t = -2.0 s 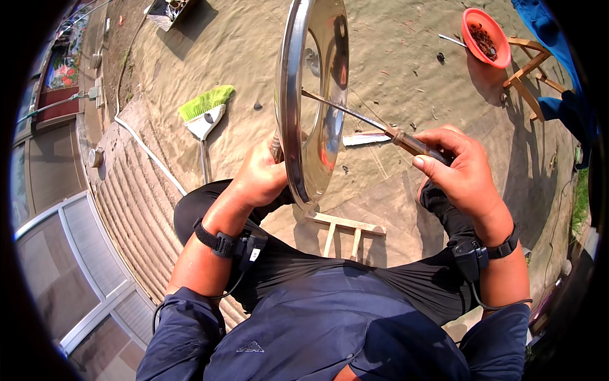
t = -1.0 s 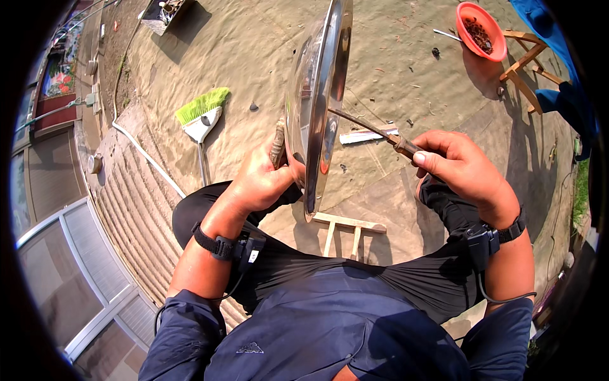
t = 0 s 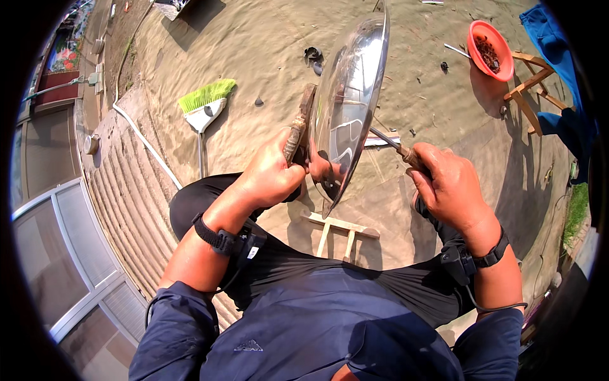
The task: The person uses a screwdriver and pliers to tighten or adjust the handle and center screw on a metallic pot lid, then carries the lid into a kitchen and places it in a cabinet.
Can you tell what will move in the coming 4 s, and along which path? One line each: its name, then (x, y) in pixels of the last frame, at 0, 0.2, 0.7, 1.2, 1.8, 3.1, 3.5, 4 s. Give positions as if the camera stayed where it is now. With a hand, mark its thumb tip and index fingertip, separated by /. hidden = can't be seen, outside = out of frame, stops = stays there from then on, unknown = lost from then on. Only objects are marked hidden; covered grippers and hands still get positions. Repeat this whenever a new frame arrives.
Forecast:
steel and glass pot lid: (349, 112) (347, 108) (332, 107) (308, 97) (311, 100) (340, 108) (330, 101) (369, 112)
brown-handled screwdriver: (398, 147) (401, 143) (395, 149) (403, 146) (395, 159) (398, 160) (396, 150) (401, 149)
rusty pliers: (299, 124) (300, 124) (294, 127) (302, 122) (303, 121) (297, 134) (286, 150) (306, 124)
left hand: (300, 164)/(309, 154) (298, 164)/(308, 155) (300, 163)/(308, 155) (311, 161)/(319, 144) (315, 165)/(320, 148) (312, 170)/(313, 158) (320, 164)/(320, 143) (299, 162)/(308, 148)
right hand: (412, 173)/(416, 159) (420, 163)/(424, 146) (417, 176)/(411, 159) (431, 178)/(418, 162) (425, 188)/(402, 171) (422, 191)/(409, 166) (423, 179)/(416, 153) (427, 179)/(418, 155)

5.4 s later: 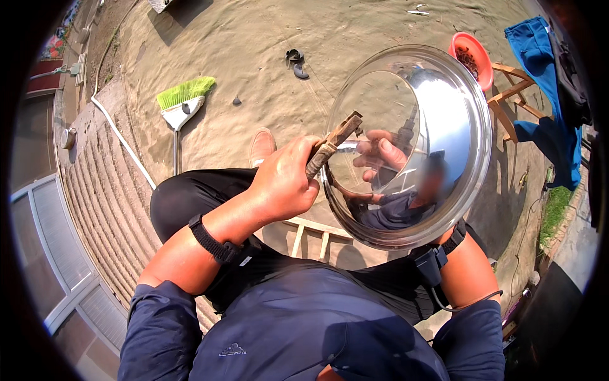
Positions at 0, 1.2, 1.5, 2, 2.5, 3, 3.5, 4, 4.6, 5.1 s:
steel and glass pot lid: (407, 146) (437, 164) (427, 164) (418, 162) (412, 168) (412, 164) (423, 160) (425, 159) (421, 156) (442, 164)
brown-handled screwdriver: (409, 124) (428, 124) (415, 124) (404, 125) (401, 128) (395, 122) (402, 120) (397, 120) (399, 113) (420, 122)
rusty pliers: (328, 147) (329, 146) (321, 119) (336, 127) (333, 116) (339, 114) (342, 115) (351, 125) (345, 116) (328, 150)
left hand: (306, 177)/(321, 143) (296, 152)/(315, 122) (352, 174)/(350, 143) (352, 166)/(350, 142) (349, 156)/(345, 139) (349, 153)/(346, 139) (358, 161)/(355, 137) (354, 163)/(356, 142) (356, 162)/(355, 144) (303, 156)/(327, 121)
right hand: (381, 139)/(367, 138) (395, 156)/(390, 151) (384, 158)/(378, 154) (371, 156)/(363, 154) (407, 139)/(375, 139) (393, 150)/(365, 144) (380, 155)/(373, 148) (370, 157)/(365, 156) (394, 156)/(373, 143) (399, 157)/(386, 149)

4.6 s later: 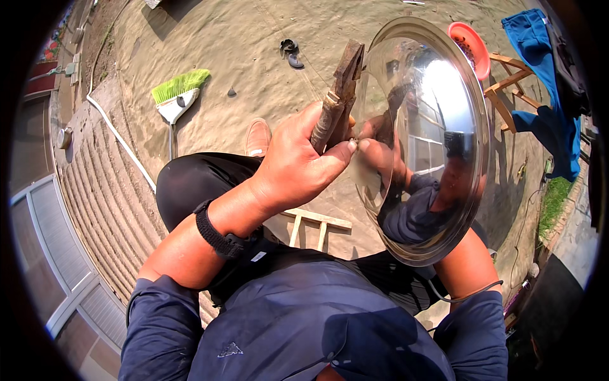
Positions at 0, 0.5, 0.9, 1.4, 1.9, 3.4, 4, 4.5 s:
steel and glass pot lid: (419, 141) (440, 147) (442, 147) (443, 148) (459, 144) (451, 127) (442, 132) (433, 137)
brown-handled screwdriver: (395, 97) (416, 105) (415, 106) (415, 106) (437, 99) (454, 100) (435, 95) (415, 97)
rusty pliers: (339, 99) (323, 136) (329, 138) (336, 141) (349, 143) (352, 131) (324, 102) (333, 93)
left hand: (351, 146)/(350, 128) (298, 142)/(321, 106) (301, 137)/(328, 95) (305, 137)/(333, 99) (321, 166)/(338, 123) (332, 164)/(342, 122) (351, 142)/(349, 112) (359, 133)/(353, 112)
right hand: (391, 141)/(369, 129) (395, 140)/(382, 133) (399, 149)/(383, 138) (398, 147)/(386, 145) (401, 141)/(397, 132) (404, 119)/(404, 102) (399, 118)/(392, 115) (375, 128)/(369, 131)

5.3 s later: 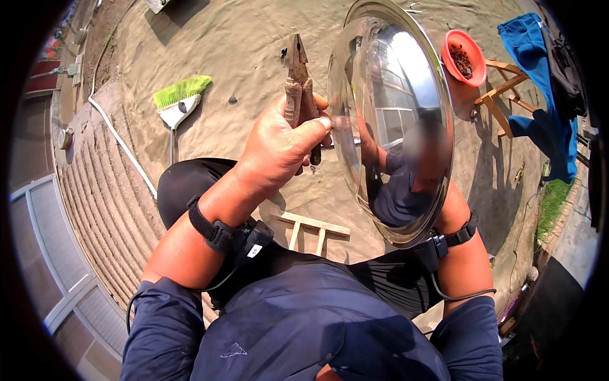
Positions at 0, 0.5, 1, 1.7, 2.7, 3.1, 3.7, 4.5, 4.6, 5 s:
steel and glass pot lid: (392, 122) (380, 138) (400, 151) (421, 136) (423, 138) (418, 138) (330, 86) (306, 84) (308, 87) (310, 90)
brown-handled screwdriver: hidden hidden hidden (411, 111) (415, 113) (416, 115) (416, 107) (403, 120) (399, 123) (394, 119)
rusty pliers: (300, 88) (294, 93) (319, 101) (321, 143) (336, 135) (338, 134) (292, 127) (291, 96) (288, 101) (280, 117)
left hand: (327, 118)/(323, 108) (318, 128)/(314, 115) (343, 138)/(334, 122) (306, 182)/(321, 144) (307, 159)/(320, 111) (309, 154)/(323, 115) (317, 151)/(319, 139) (306, 150)/(307, 134) (307, 152)/(305, 135) (307, 157)/(303, 134)
right hand: (393, 144)/(379, 121) (370, 145)/(359, 131) (355, 145)/(350, 142) (382, 130)/(378, 126) (382, 129)/(376, 123) (385, 126)/(375, 119) (416, 126)/(409, 102) (450, 158)/(436, 133) (447, 152)/(432, 132) (443, 145)/(427, 130)

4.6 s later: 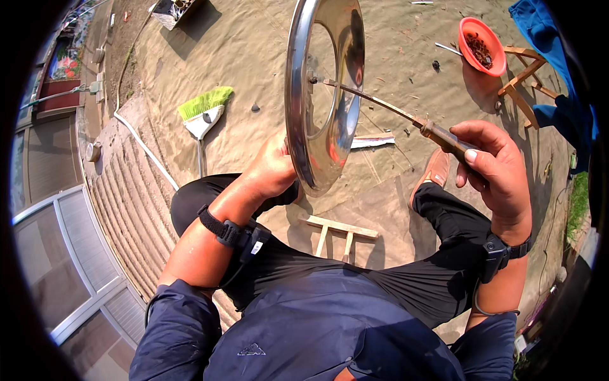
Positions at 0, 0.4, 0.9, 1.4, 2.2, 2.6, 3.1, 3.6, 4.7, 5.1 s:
steel and glass pot lid: (324, 90) (328, 94) (331, 96) (327, 97) (315, 94) (317, 93) (312, 90) (313, 91) (292, 88) (297, 88)
brown-handled screwdriver: (419, 123) (414, 119) (414, 119) (409, 114) (408, 103) (412, 97) (405, 100) (403, 104) (391, 112) (391, 116)
rusty pliers: (306, 106) (299, 123) (291, 142) (287, 143) (301, 111) (302, 110) (297, 105) (298, 108) (289, 107) (289, 105)
left hand: (327, 156)/(326, 139) (328, 162)/(325, 138) (328, 164)/(330, 144) (322, 158)/(324, 142) (317, 160)/(319, 147) (319, 160)/(324, 149) (317, 157)/(319, 146) (313, 155)/(315, 144) (311, 166)/(309, 131) (314, 164)/(311, 132)
right hand: (470, 152)/(455, 131) (466, 144)/(449, 129) (471, 136)/(453, 122) (463, 135)/(451, 124) (483, 106)/(463, 115) (475, 118)/(475, 91) (467, 136)/(469, 106) (464, 139)/(454, 115) (448, 154)/(449, 126) (452, 135)/(432, 127)

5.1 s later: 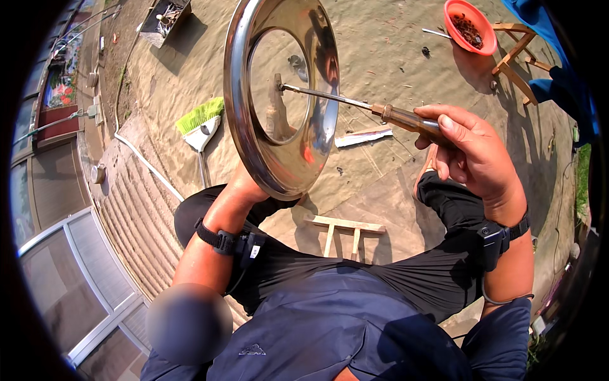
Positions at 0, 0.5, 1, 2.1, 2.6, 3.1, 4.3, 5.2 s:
steel and glass pot lid: (282, 92) (278, 92) (281, 92) (283, 91) (287, 92) (289, 91) (304, 95) (382, 106)
brown-handled screwdriver: (376, 109) (375, 103) (373, 115) (375, 114) (375, 121) (376, 117) (383, 117) (398, 131)
rusty pliers: (276, 110) (276, 109) (276, 105) (277, 105) (276, 107) (277, 107) (271, 136) (300, 126)
left hand: (307, 165)/(301, 134) (303, 167)/(300, 129) (304, 157)/(301, 134) (310, 163)/(303, 131) (307, 162)/(302, 140) (307, 161)/(302, 139) (301, 155)/(299, 140) (283, 144)/(280, 116)
right hand: (440, 120)/(420, 114) (430, 134)/(417, 103) (421, 148)/(410, 128) (420, 147)/(412, 128) (419, 152)/(402, 132) (419, 134)/(408, 120) (414, 140)/(416, 120) (415, 148)/(414, 151)

